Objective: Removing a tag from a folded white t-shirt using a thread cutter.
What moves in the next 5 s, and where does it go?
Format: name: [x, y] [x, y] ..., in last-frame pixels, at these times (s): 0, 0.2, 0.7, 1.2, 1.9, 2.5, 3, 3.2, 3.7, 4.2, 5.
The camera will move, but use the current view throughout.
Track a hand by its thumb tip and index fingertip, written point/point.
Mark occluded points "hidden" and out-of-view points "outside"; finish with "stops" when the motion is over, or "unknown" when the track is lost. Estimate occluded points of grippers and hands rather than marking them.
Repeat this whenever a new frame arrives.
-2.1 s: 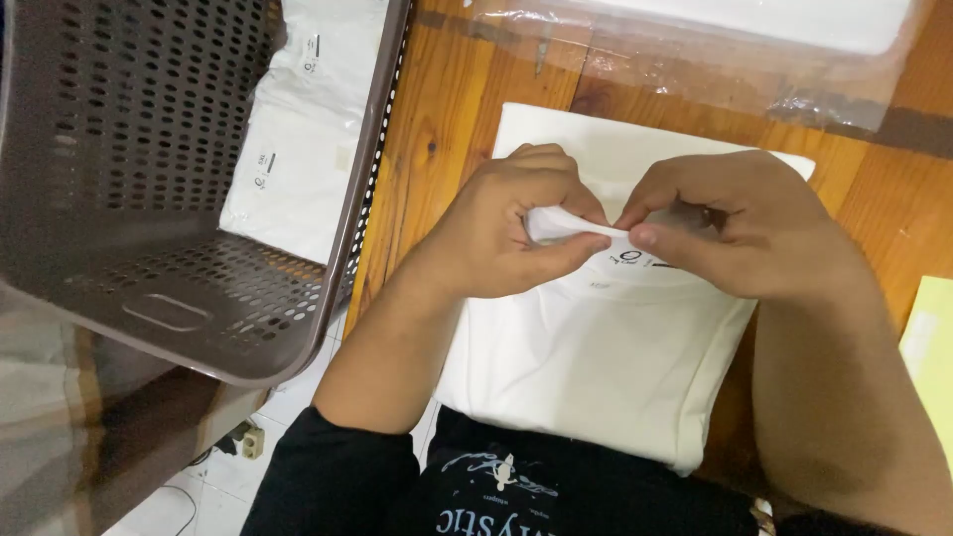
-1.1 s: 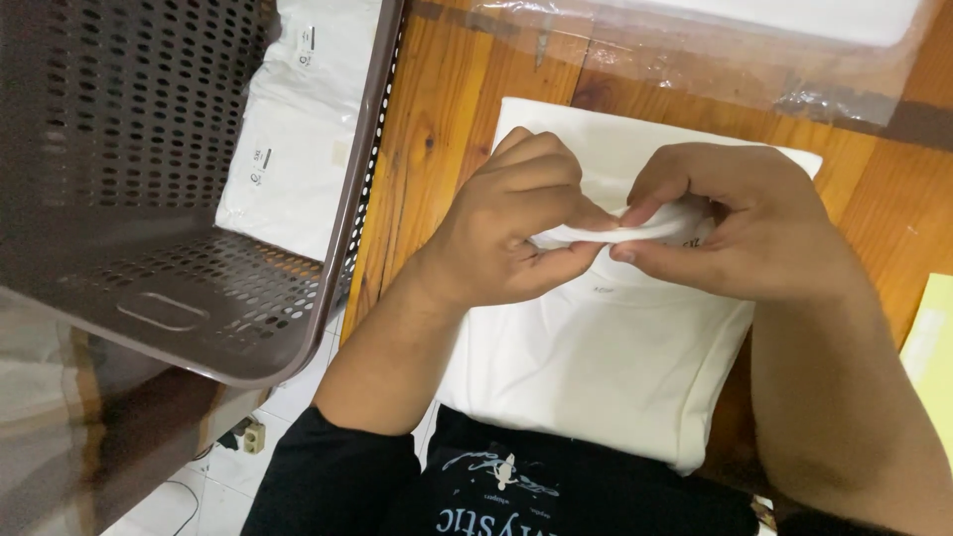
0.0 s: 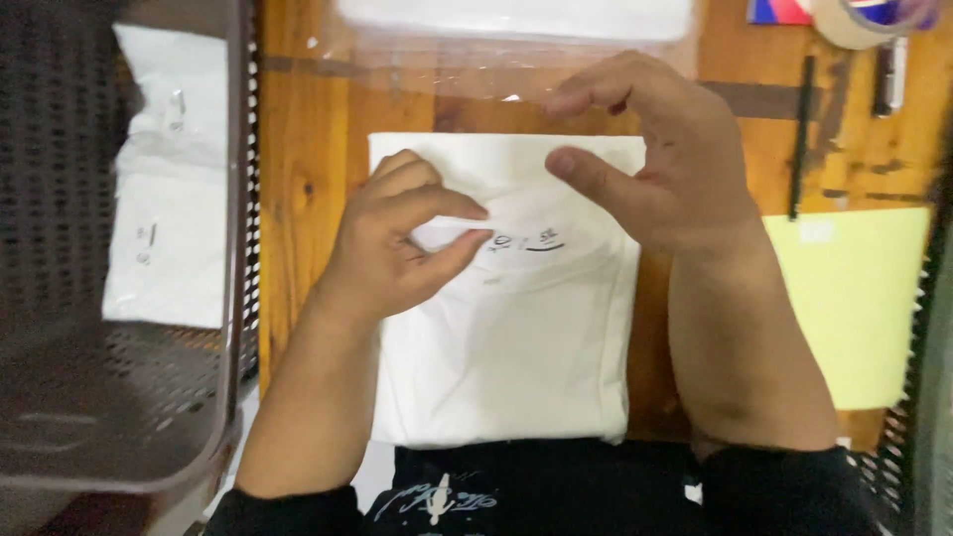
folded white t-shirt: [506, 289] [504, 294] [498, 307] [482, 312] [493, 315] [470, 302] [488, 268] [490, 257] [503, 233] [492, 253] [484, 256]
black thread cutter: [889, 77] [881, 75] [872, 72] [892, 150] [829, 205] [535, 176] [522, 229] [553, 219] [554, 213] [524, 223] [516, 230]
yellow paper sheet: [841, 305] [841, 305] [841, 305] [841, 305] [830, 249] [743, 247] stops
left hand: [493, 228]/[482, 218] [486, 213]/[479, 210] [485, 218]/[475, 212] [479, 228]/[469, 225] [487, 226]/[473, 220] [476, 234]/[461, 221] [471, 215]/[470, 205] [471, 215]/[474, 208] [476, 210]/[496, 208] [475, 223]/[491, 208] [492, 232]/[497, 217]
right hand: [545, 151]/[560, 112] outside/[871, 5] [867, 111]/[875, 103] [909, 190]/[902, 209] [829, 249]/[810, 246] [553, 174]/[510, 169] [523, 246]/[510, 202] [548, 235]/[544, 195] [540, 223]/[544, 200] [527, 236]/[534, 207] [525, 245]/[538, 226]

